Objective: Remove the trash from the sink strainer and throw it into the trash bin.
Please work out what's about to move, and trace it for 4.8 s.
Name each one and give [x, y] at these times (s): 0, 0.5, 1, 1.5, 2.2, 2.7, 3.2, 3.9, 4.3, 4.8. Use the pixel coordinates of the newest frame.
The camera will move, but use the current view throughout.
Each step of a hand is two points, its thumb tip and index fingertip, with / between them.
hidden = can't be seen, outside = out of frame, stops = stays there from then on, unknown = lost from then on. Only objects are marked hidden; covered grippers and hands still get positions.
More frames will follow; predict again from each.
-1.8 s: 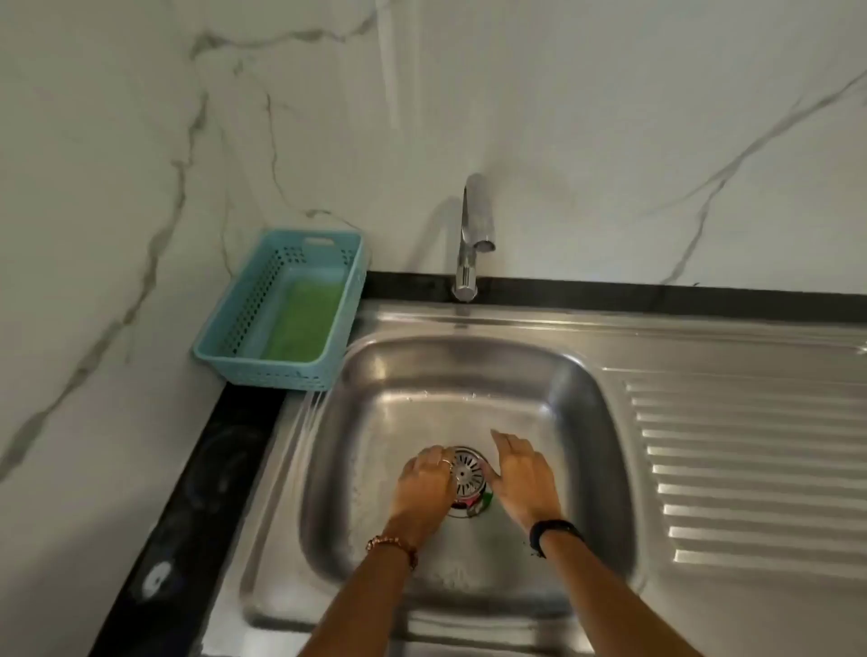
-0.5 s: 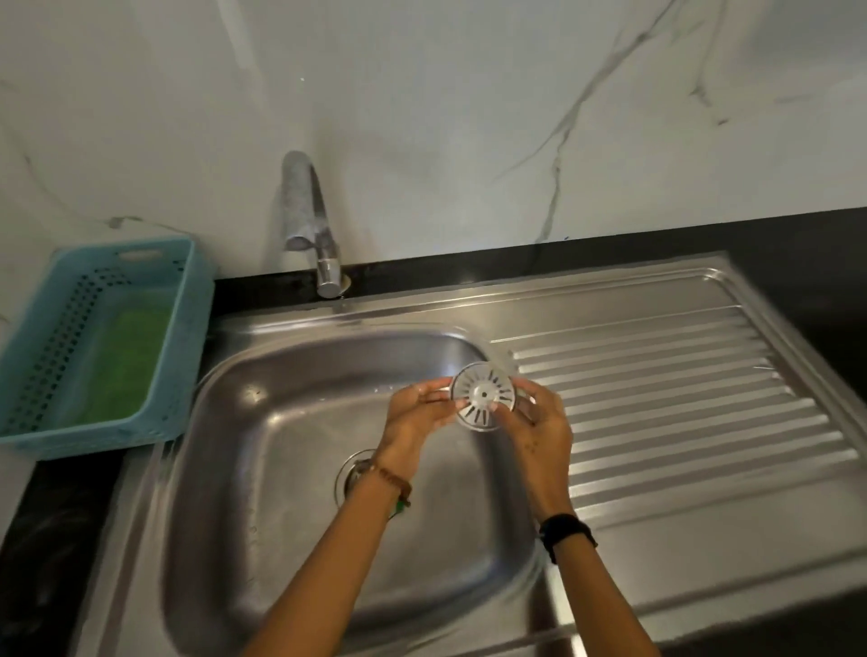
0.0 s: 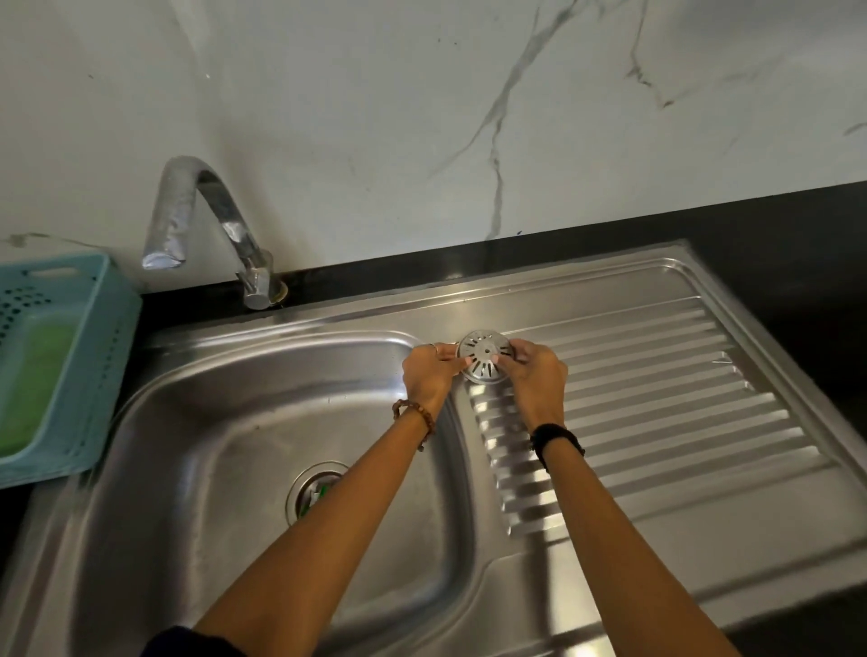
red, green and silver wrapper: [320, 493] [320, 493] [328, 506] [321, 518] outside outside outside outside stops
left hand: [469, 360]/[460, 354] [333, 454]/[334, 453] [313, 516]/[311, 510] [274, 524]/[278, 533] outside outside outside outside outside [289, 526]/[286, 524]
right hand: [496, 354]/[508, 339] [375, 415]/[369, 411] [332, 494]/[348, 490] [342, 502]/[345, 504] outside outside outside outside outside [334, 502]/[330, 514]

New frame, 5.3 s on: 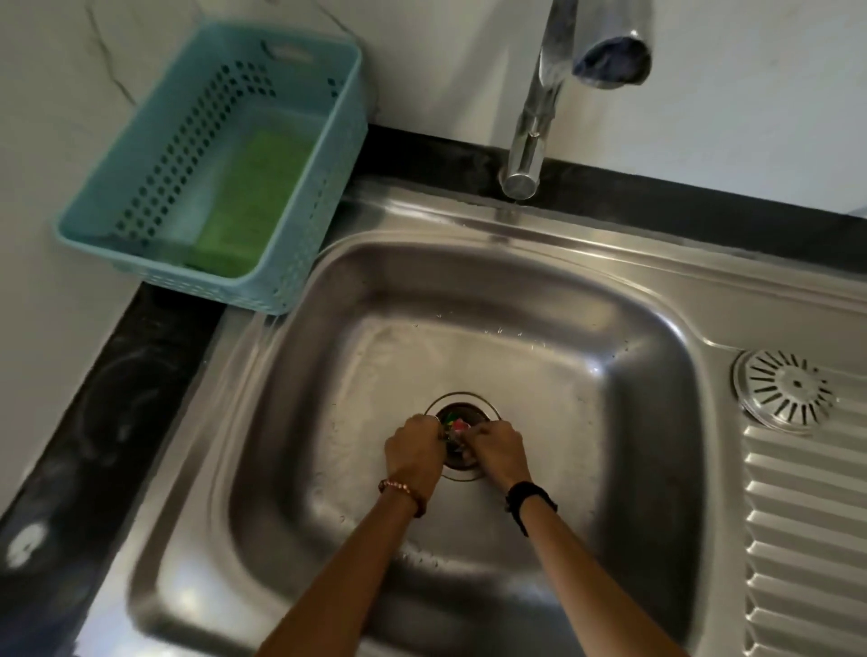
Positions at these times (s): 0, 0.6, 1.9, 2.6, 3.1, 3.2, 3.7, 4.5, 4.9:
green and white wrapper: [458, 429] [439, 430] outside outside stops
small silvery white wrapper scrap: hidden hidden hidden hidden hidden hidden [435, 542] [347, 572] [293, 589]
left hand: [434, 432]/[435, 430] [416, 436]/[418, 442] outside outside outside outside [399, 521]/[410, 527] [450, 417]/[441, 415] [262, 584]/[284, 584]
right hand: [461, 429]/[458, 447] [459, 430]/[467, 435] outside outside outside outside [460, 518]/[451, 537] [466, 420]/[465, 419] [314, 575]/[309, 613]

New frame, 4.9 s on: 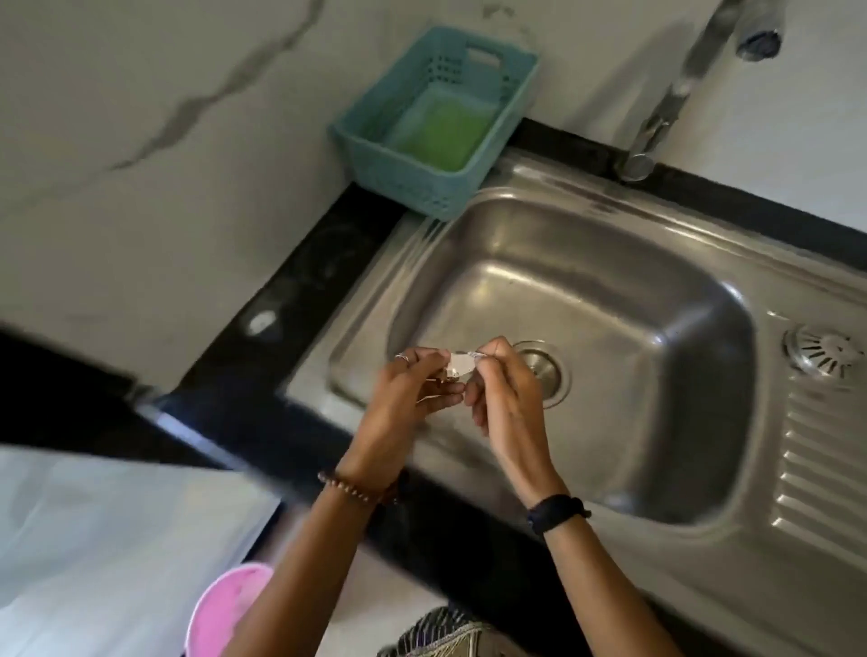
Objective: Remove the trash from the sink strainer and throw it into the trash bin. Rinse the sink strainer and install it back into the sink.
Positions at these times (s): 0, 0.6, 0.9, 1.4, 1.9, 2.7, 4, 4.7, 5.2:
round metal sink strainer: [824, 352] [824, 352] [824, 352] [824, 352] [824, 352] [824, 352] [622, 239] [610, 249] [618, 252]
small silvery white wrapper scrap: [462, 364] outside outside [223, 655] hidden hidden hidden hidden hidden
chrome faucet handle: [635, 164] [635, 164] [635, 164] [635, 164] [635, 164] [635, 164] [648, 150] stops
left hand: [445, 353]/[456, 360] outside outside outside outside [787, 355]/[808, 358] [607, 222]/[608, 223] [585, 244]/[587, 250] [604, 241]/[602, 232]
right hand: [479, 357]/[472, 379] outside outside [227, 621]/[218, 634] [111, 647]/outside [865, 349]/[856, 349] [657, 150]/[662, 126] [628, 247]/[629, 242] [645, 269]/[632, 244]

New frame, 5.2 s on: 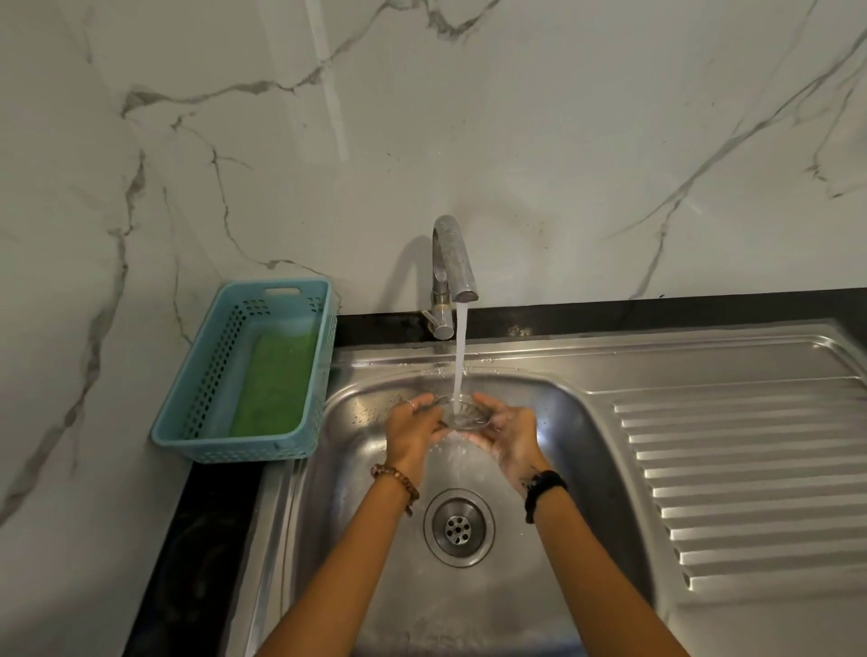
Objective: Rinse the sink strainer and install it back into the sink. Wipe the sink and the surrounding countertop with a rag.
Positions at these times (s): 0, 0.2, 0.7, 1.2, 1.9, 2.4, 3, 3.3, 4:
round metal sink strainer: [461, 413] [455, 421] [453, 420] [456, 421] [458, 465] [461, 518] [457, 529] stops
left hand: [445, 413]/[440, 402] [450, 430]/[449, 422] [448, 436]/[448, 430] [439, 418]/[444, 417] [435, 496]/[419, 443] [438, 573]/[430, 499] [435, 487]/[440, 476] [383, 455]/[376, 405] [233, 401]/[244, 383]
right hand: [487, 420]/[467, 399] [473, 413]/[459, 373] [470, 394]/[460, 392] [429, 305]/[420, 314] [479, 469]/[471, 450] [485, 510]/[486, 509] [448, 468]/[446, 463] [381, 440]/[376, 415] [278, 376]/[298, 349]

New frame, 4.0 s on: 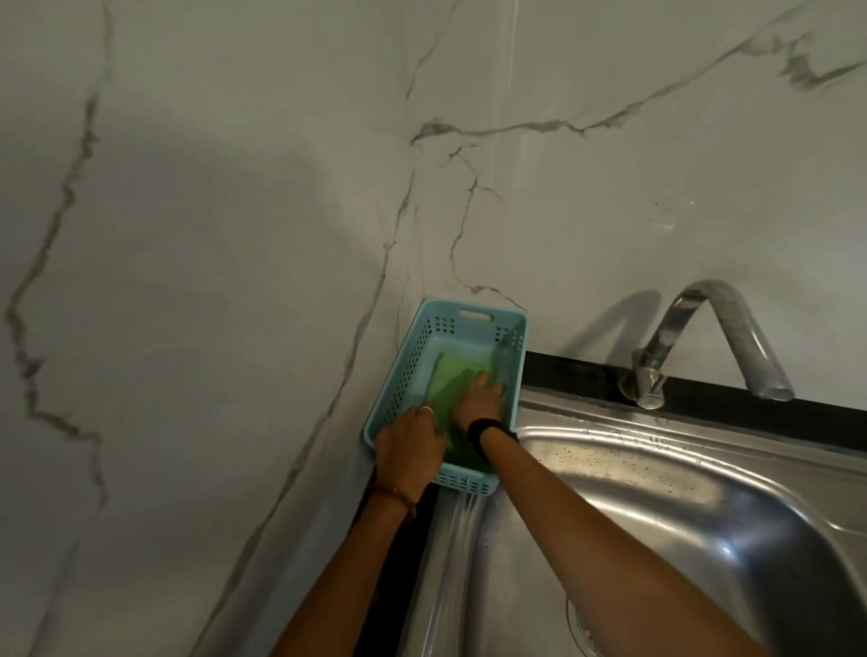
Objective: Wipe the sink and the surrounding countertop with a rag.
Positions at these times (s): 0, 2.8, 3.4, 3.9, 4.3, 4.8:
green rag: [459, 400] [558, 441] [669, 484] [723, 475] [648, 457] [608, 441]
light blue plastic basket: [448, 393] [436, 386] [424, 384] stops
left hand: [429, 420]/[436, 402] [516, 440]/[502, 437] [551, 457]/[543, 409] [566, 454]/[560, 403] [568, 425]/[558, 383] [572, 442]/[549, 400]
right hand: [465, 403]/[483, 378] [512, 431]/[512, 407] [622, 455]/[639, 428] [692, 462]/[704, 427] [604, 428]/[614, 405] [568, 443]/[557, 410]

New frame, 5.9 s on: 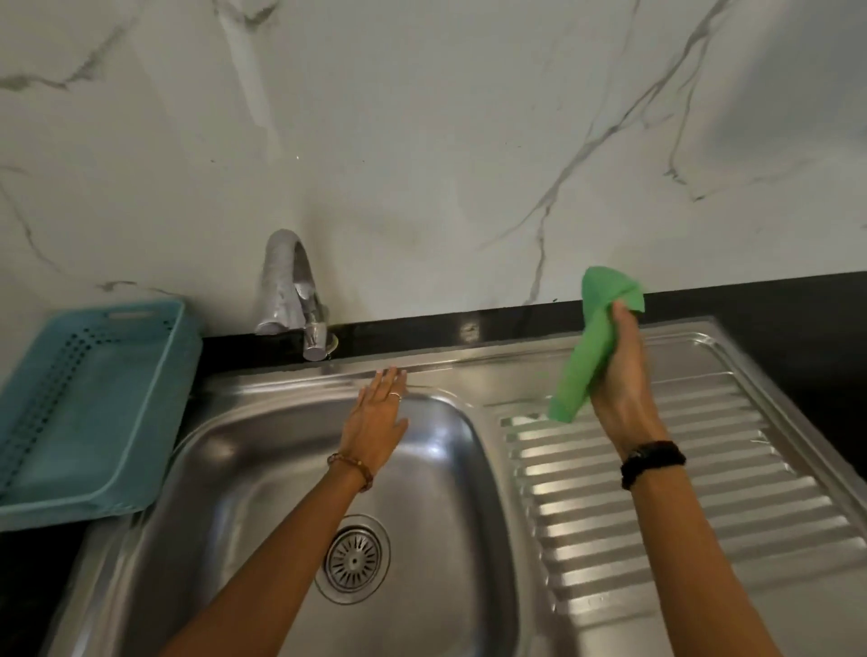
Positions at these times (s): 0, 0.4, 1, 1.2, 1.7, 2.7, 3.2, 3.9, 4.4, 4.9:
green rag: [596, 339] [519, 380] [545, 370] [593, 374] [450, 382] [570, 378] [723, 366] [759, 368] [727, 342] [793, 423]
left hand: [408, 410]/[400, 362] [399, 395]/[396, 352] [404, 395]/[398, 356] [407, 392]/[402, 363] [415, 420]/[379, 362] [523, 416]/[459, 359] [685, 412]/[583, 362] [762, 424]/[682, 364] [731, 442]/[671, 371] [716, 440]/[663, 363]
right hand: [611, 304]/[586, 297] [461, 389]/[493, 346] [535, 385]/[508, 351] [569, 383]/[558, 355] [424, 396]/[400, 377] [542, 377]/[522, 341] [679, 359]/[675, 330] [714, 374]/[709, 352] [688, 352]/[685, 320] [758, 417]/[727, 387]

